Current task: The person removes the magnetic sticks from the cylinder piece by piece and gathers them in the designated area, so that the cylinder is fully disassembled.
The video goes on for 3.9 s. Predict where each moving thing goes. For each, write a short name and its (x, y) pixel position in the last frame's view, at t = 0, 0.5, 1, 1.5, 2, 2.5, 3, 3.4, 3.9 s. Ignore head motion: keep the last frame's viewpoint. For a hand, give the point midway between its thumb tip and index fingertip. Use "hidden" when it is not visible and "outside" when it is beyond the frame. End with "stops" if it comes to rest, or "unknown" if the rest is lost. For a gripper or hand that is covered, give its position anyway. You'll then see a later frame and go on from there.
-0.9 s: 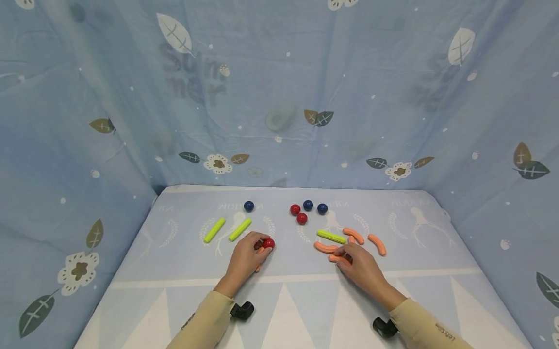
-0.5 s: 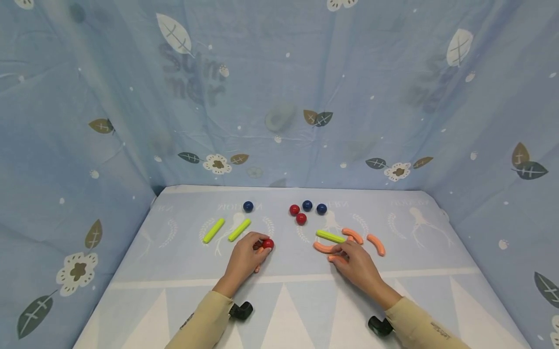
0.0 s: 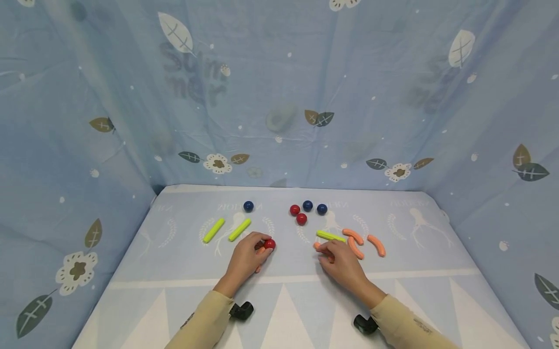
red magnetic ball: (270, 244) (274, 246) (275, 247) (275, 248) (280, 246) (281, 246) (282, 245) (284, 233) (278, 215)
curved orange magnetic stick: (259, 255) (264, 252) (264, 253) (262, 255) (265, 249) stops
right hand: (317, 256) (301, 254) (283, 249) (270, 248) (273, 247) (274, 247) (275, 247) (278, 234) (274, 215)

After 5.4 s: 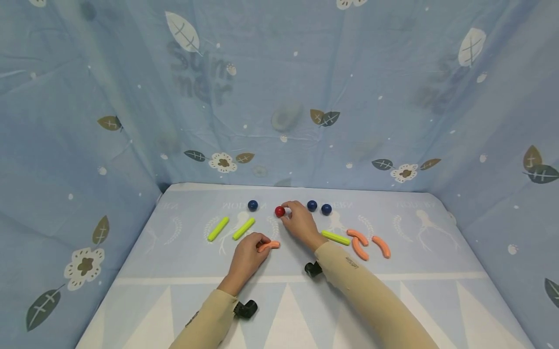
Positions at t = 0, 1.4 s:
curved orange magnetic stick: (270, 245) (245, 249)
left hand: (267, 246) (243, 250)
right hand: (280, 213) (284, 250)

